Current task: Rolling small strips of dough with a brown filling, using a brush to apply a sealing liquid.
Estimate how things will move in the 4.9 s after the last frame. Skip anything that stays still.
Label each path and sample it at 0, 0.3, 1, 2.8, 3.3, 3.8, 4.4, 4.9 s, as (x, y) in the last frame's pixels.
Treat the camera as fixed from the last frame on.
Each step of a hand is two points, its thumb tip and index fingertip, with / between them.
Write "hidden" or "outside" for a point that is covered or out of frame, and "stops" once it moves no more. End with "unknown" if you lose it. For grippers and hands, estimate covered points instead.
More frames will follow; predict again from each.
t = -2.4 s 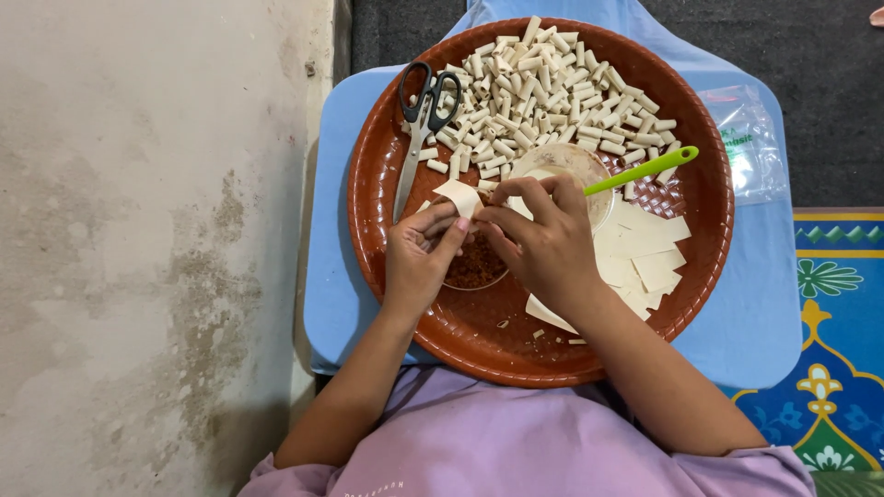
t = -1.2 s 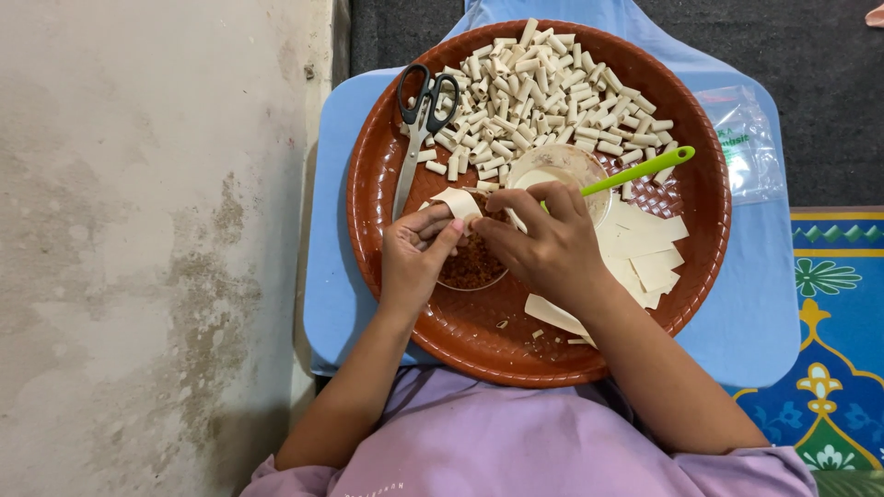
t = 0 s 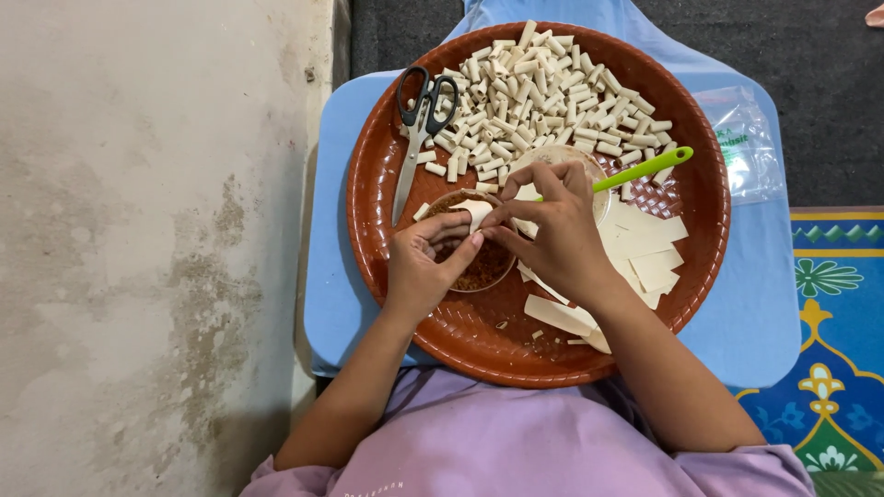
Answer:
left hand: (480, 238)/(471, 217) (471, 229)/(466, 216) (459, 220)/(459, 210) unknown
right hand: (487, 230)/(493, 226) (483, 228)/(485, 222) (480, 217)/(481, 217) (501, 199)/(508, 200) (500, 198)/(507, 199) (496, 200)/(503, 199) (496, 208)/(495, 214) (494, 202)/(490, 218)

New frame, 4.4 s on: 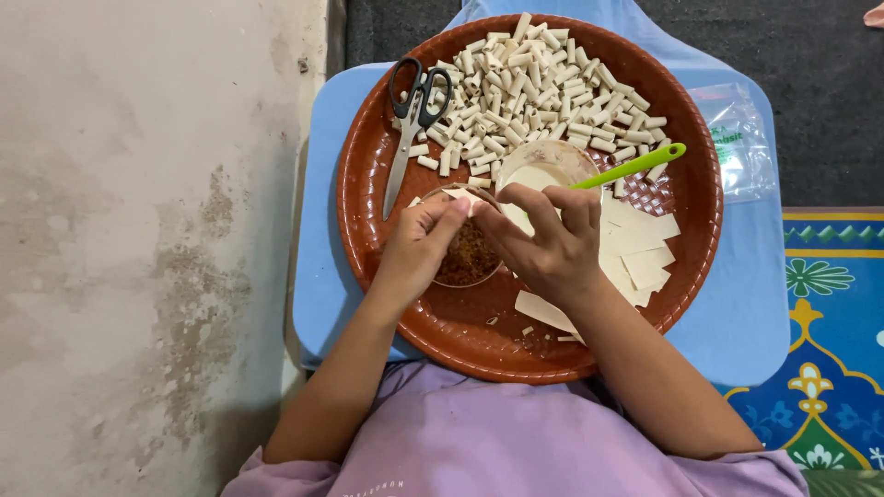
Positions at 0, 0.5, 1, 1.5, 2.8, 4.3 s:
small pale dough strip: (463, 199) (460, 194) (461, 198) (460, 200) (478, 227) (475, 205)
left hand: (468, 198)/(470, 243) (468, 213)/(480, 219) (479, 225)/(470, 224) (465, 217)/(476, 224) (475, 225)/(473, 234) (470, 217)/(460, 212)
right hand: (490, 204)/(489, 210) (488, 197)/(484, 214) (480, 201)/(484, 209) (481, 216)/(482, 217) (468, 230)/(466, 207) (643, 158)/(743, 122)

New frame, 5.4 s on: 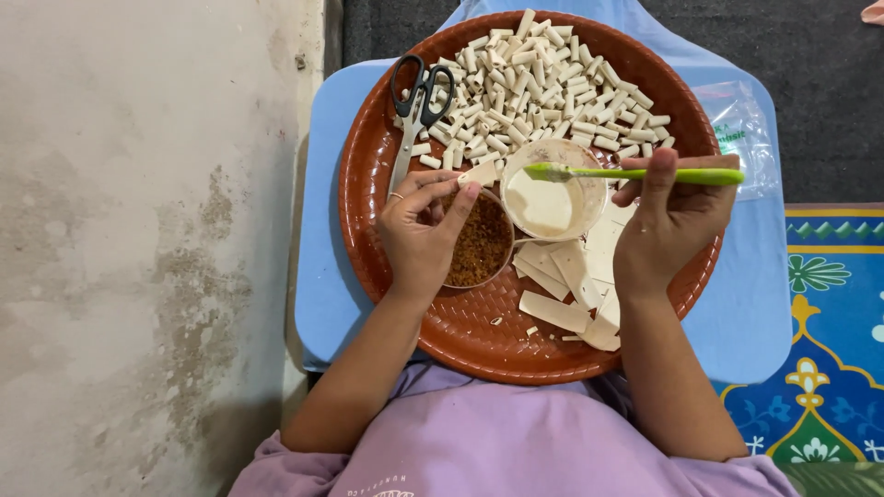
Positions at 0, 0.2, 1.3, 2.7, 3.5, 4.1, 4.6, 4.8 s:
small pale dough strip: (478, 175) (480, 174) (498, 195) (505, 196) (516, 195) (527, 205) (515, 207) (525, 204)
green pastry brush: (633, 174) (593, 193) (635, 186) (614, 175) stops
left hand: (477, 188)/(464, 184) (477, 190)/(464, 187) (504, 211)/(499, 203) (510, 205)/(508, 202) (532, 205)/(522, 198) (536, 216)/(534, 201) (533, 214)/(523, 209) (529, 212)/(529, 202)
right hand: (664, 153)/(669, 168) (611, 159)/(622, 183) (725, 159)/(702, 171) (525, 199)/(527, 204) (519, 198)/(522, 180) (515, 208)/(524, 194) (524, 200)/(520, 195) (519, 199)/(522, 193)

